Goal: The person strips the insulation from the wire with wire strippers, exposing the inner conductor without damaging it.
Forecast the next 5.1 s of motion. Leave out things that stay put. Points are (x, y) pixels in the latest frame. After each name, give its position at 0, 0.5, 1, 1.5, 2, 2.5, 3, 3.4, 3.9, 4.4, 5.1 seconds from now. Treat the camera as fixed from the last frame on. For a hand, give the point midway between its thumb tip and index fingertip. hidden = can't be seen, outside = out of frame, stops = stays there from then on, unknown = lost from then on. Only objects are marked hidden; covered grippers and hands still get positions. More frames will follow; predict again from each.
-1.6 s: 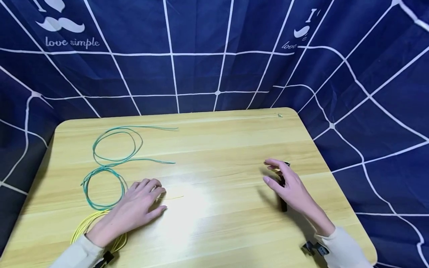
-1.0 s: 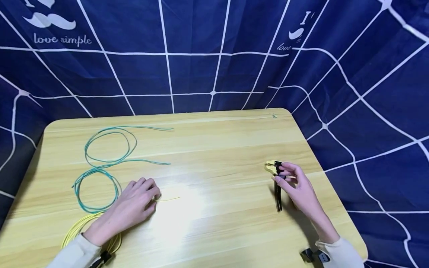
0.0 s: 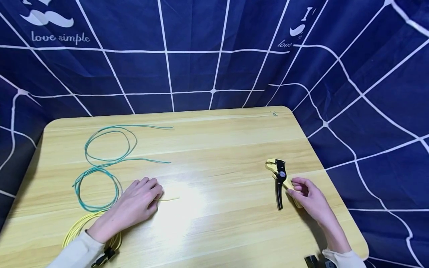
yellow and black wire stripper: (282, 176) (281, 176) (280, 175) (279, 173) (279, 169) (280, 160) (276, 161) (270, 166) (255, 168) (246, 172) (224, 177)
left hand: (160, 202) (161, 201) (162, 200) (163, 201) (163, 200) (164, 201) (164, 200) (165, 199) (168, 198) (169, 198) (171, 193)
right hand: (298, 186) (295, 190) (294, 190) (295, 185) (286, 179) (289, 168) (275, 173) (264, 179) (248, 184) (238, 186) (222, 196)

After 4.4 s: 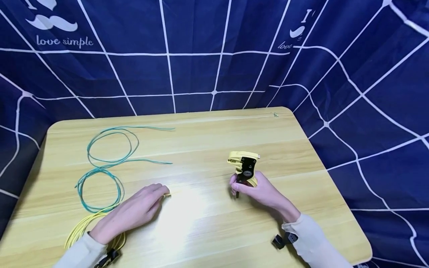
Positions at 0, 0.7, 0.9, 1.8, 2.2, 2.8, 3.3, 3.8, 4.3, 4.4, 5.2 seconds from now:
yellow and black wire stripper: (246, 171) (225, 176) (219, 181) (203, 189) (198, 192) (194, 194) stops
left hand: (170, 199) (172, 193) (173, 193) (170, 191) (172, 191) (174, 192) (175, 191) (175, 191) (173, 193) (173, 194) (167, 197)
right hand: (239, 186) (223, 196) (218, 201) (204, 209) (199, 214) (196, 216) stops

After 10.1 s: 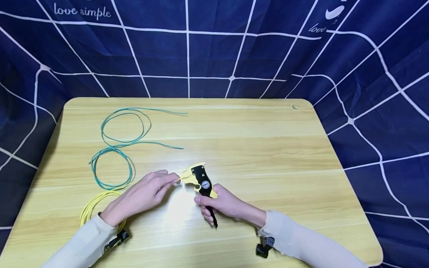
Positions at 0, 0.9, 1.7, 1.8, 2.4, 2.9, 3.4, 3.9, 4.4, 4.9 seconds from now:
yellow and black wire stripper: (205, 184) (204, 181) (212, 179) (213, 178) (225, 174) (229, 170) (232, 169) (233, 164) (232, 156) (229, 155)
left hand: (181, 186) (180, 184) (184, 186) (184, 188) (183, 193) (183, 193) (183, 190) (173, 157) (180, 147) (178, 150)
right hand: (207, 209) (207, 205) (207, 198) (208, 198) (212, 185) (217, 177) (224, 184) (225, 182) (226, 174) (224, 173)

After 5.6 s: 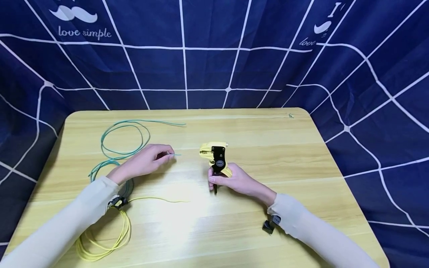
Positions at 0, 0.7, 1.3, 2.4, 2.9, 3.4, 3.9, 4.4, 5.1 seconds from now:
yellow and black wire stripper: (219, 162) (205, 166) (200, 164) (196, 163) (197, 163) (196, 163) (195, 163) stops
right hand: (215, 182) (204, 185) (199, 183) (197, 182) stops

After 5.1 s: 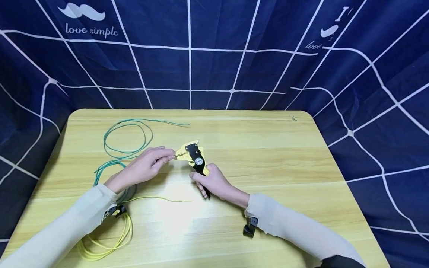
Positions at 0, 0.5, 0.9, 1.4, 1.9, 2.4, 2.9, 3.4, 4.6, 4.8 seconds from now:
yellow and black wire stripper: (198, 161) (203, 159) (208, 159) (215, 156) (223, 157) (225, 157) (227, 154) (226, 155) (223, 155) (223, 154)
left hand: (178, 160) (179, 162) (181, 170) (181, 176) (182, 171) (183, 157) (183, 132) (186, 125) (188, 133) (188, 132)
right hand: (200, 181) (197, 176) (201, 174) (208, 170) (213, 169) (217, 169) (219, 166) (218, 168) (216, 166) (215, 165)

